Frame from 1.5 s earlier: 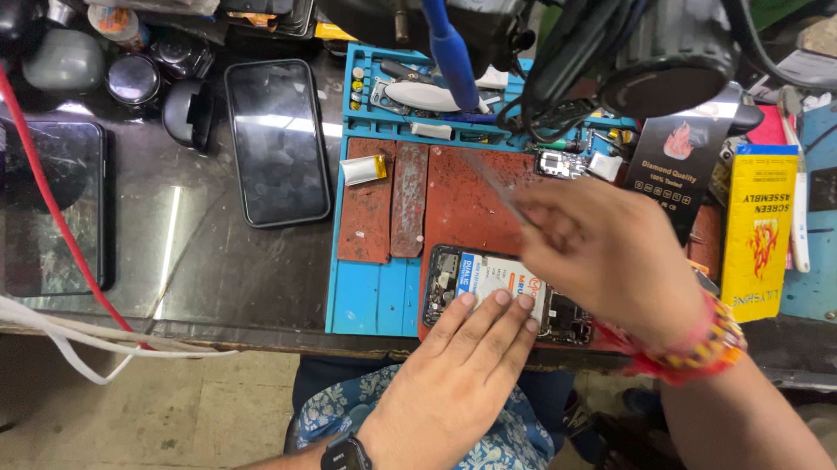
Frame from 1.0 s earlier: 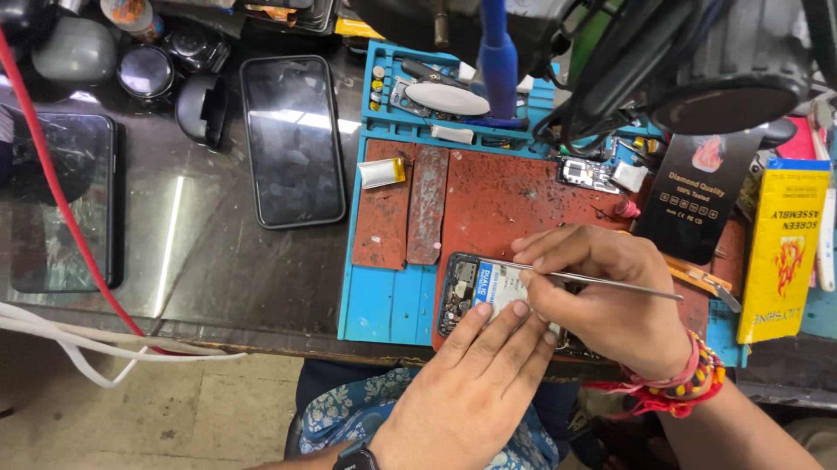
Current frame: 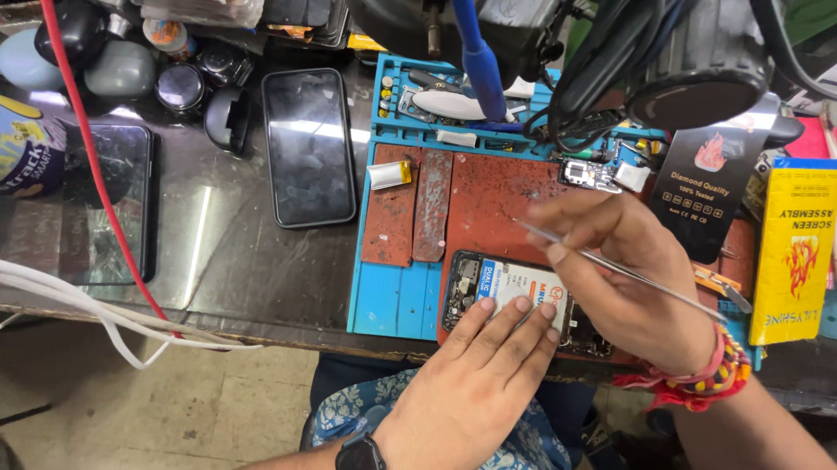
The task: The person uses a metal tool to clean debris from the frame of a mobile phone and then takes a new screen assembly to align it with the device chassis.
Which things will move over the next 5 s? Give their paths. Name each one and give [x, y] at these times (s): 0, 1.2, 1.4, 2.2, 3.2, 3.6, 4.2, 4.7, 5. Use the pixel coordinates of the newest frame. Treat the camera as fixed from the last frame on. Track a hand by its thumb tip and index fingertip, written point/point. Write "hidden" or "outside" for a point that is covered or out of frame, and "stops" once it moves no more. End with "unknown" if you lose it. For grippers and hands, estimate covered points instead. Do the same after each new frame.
metal tweezers: [620, 270] [655, 285] [673, 284] [581, 287] [692, 426] [703, 418] [694, 414] [688, 412] [678, 410]
left hand: [521, 384]/[544, 330] [520, 384]/[547, 326] [520, 384]/[544, 323] [521, 386]/[543, 329] [535, 366]/[556, 306] [540, 367]/[562, 310] stops
right hand: [559, 252]/[567, 242] [729, 260]/[700, 321] [634, 262]/[635, 279] [532, 292]/[545, 282] [639, 394]/[672, 412] [643, 389]/[677, 410] [640, 392]/[662, 401] [629, 392]/[656, 400] [620, 392]/[645, 395]

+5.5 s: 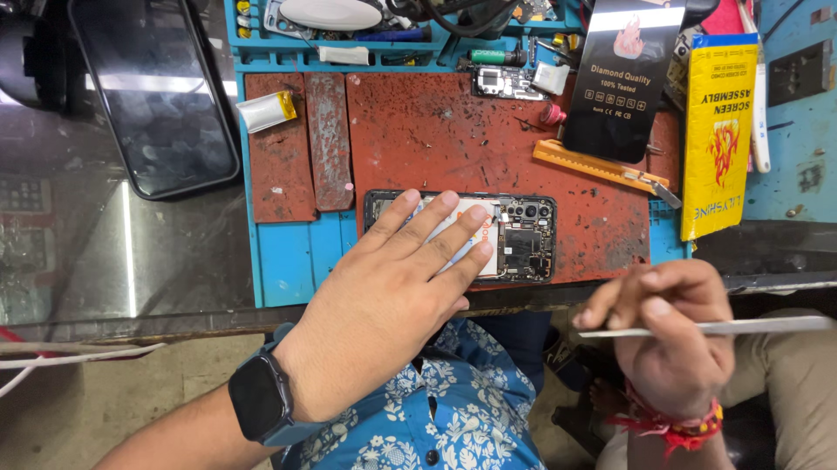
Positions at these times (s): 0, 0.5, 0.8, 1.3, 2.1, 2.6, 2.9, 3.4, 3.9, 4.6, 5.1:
metal tweezers: [706, 328] [557, 361] [557, 348] [635, 383] [648, 350] [644, 353] [675, 278] [668, 273] [654, 278] [652, 287] [652, 368]
left hand: [463, 304]/[488, 237] [464, 305]/[487, 239] [464, 307]/[488, 240] [515, 297]/[537, 226] [515, 290]/[536, 210] [505, 380]/[530, 357] [501, 314]/[519, 239] [496, 297]/[496, 225] unknown
right hand: [643, 305]/[645, 285] [531, 290]/[535, 278] [549, 287]/[558, 283] [603, 366]/[598, 349] [581, 320]/[610, 320] [628, 365]/[646, 342] [624, 281]/[642, 266] [615, 280]/[636, 261] [600, 287]/[618, 275] [610, 298]/[624, 290] [575, 355]/[617, 340]

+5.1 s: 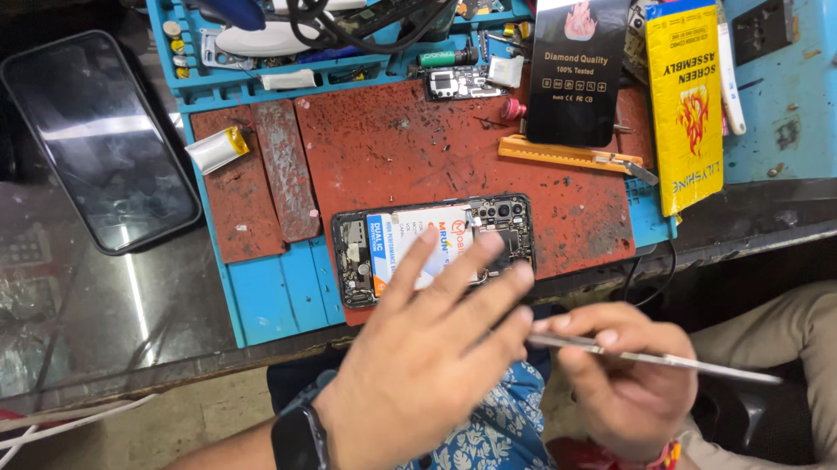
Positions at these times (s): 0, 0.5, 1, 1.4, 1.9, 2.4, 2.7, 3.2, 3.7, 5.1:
metal tweezers: [650, 358] [696, 362] [626, 338] [614, 316] [603, 295] [599, 312] [594, 317] [589, 313] [584, 290] [598, 318]
left hand: [514, 356]/[523, 317] [512, 376]/[473, 355] [482, 310]/[480, 256] stops
right hand: [570, 351]/[611, 332] [638, 333]/[686, 331] [565, 284]/[605, 299] [561, 267]/[597, 279] [560, 250]/[587, 266] [555, 259]/[586, 277] [552, 259]/[583, 277] [548, 257]/[572, 274] [543, 233]/[563, 252] [548, 265]/[570, 286]

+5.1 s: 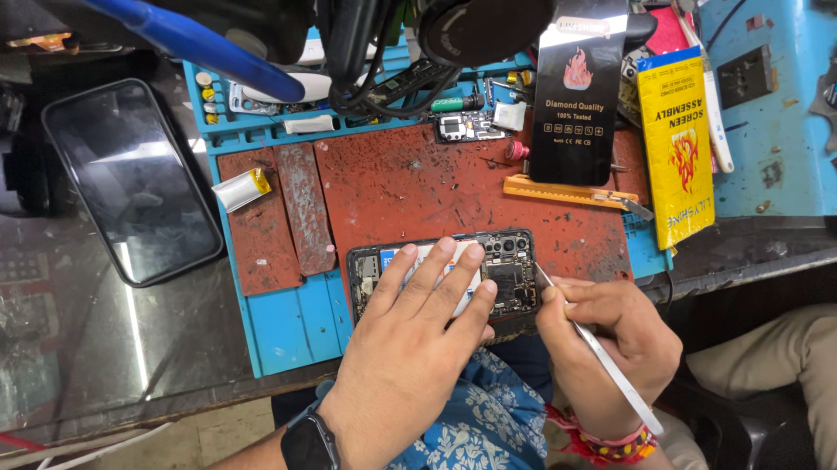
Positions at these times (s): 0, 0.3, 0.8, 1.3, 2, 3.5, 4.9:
metal tweezers: [598, 349] [594, 377] [592, 389] [586, 377] [580, 354] [565, 359] [559, 346]
right hand: [549, 296]/[571, 318] [547, 313]/[567, 334] [545, 313]/[562, 331] [545, 308]/[564, 330] [537, 292]/[557, 310] [531, 300]/[546, 312] [528, 290]/[541, 297]

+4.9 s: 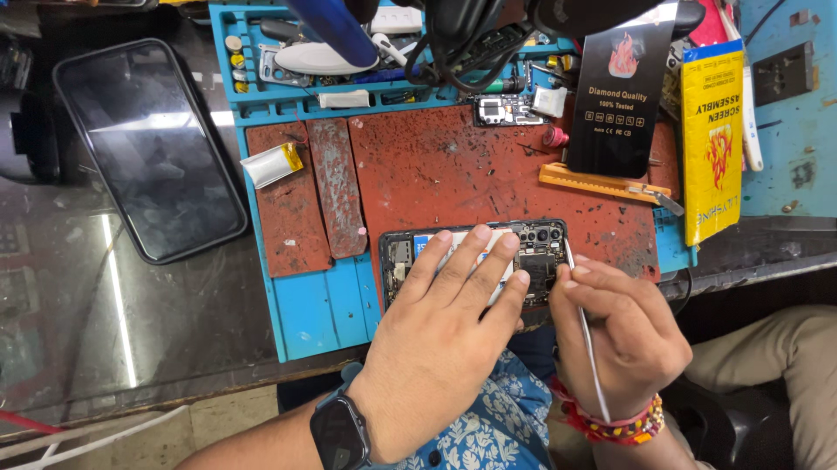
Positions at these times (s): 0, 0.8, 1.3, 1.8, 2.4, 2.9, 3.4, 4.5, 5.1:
metal tweezers: [586, 333] [609, 299] [728, 358] [634, 338] [619, 334] [632, 302] [641, 279] [633, 228] [626, 228]
left hand: [508, 327]/[516, 275] [510, 328]/[516, 277] [512, 326]/[517, 277] [512, 326]/[516, 274] [510, 325]/[512, 272] [505, 325]/[513, 273] [508, 323]/[514, 272] [492, 325]/[507, 273] [492, 321]/[510, 275]
right hand: [554, 277]/[570, 284] [568, 241]/[579, 248] [727, 267]/[672, 277] [578, 278]/[602, 297] [570, 263]/[592, 282] [577, 244]/[596, 266] [576, 235]/[593, 252] [555, 231]/[581, 231] [543, 234]/[562, 230]

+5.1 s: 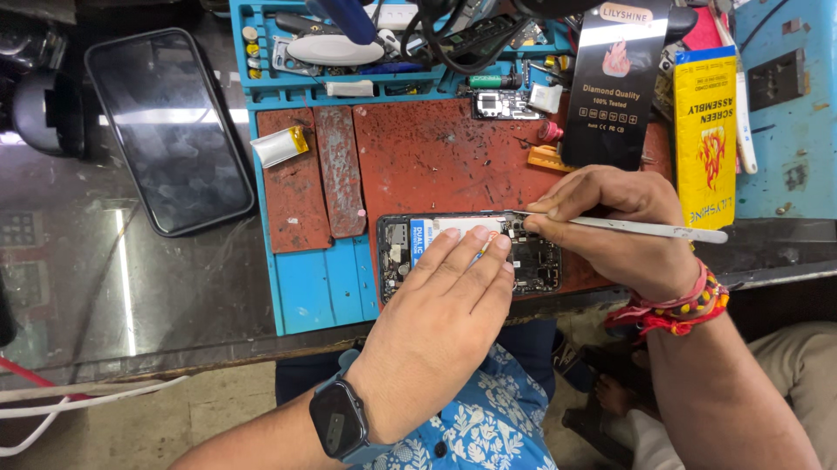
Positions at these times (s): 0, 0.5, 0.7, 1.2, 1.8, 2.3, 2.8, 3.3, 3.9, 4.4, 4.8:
metal tweezers: [620, 226] [642, 210] [686, 203] [691, 226] [698, 257] [613, 226] [603, 213] [618, 203] [615, 200] [602, 200] [605, 199]
left hand: [486, 313]/[505, 268] [485, 310]/[504, 265] [485, 311]/[504, 266] [521, 339]/[515, 285] [501, 403]/[470, 394] [468, 325]/[482, 292] [465, 328]/[482, 293] [467, 327]/[484, 290] [465, 325]/[483, 291] stops
right hand: [539, 232]/[558, 228] [554, 216]/[575, 211] [586, 191]/[605, 191] [648, 291]/[584, 271] [663, 255]/[658, 276] [551, 226]/[577, 226] [553, 219]/[577, 218] [555, 207]/[580, 209] [553, 204]/[580, 207] [543, 209]/[566, 208] [541, 206]/[565, 205]

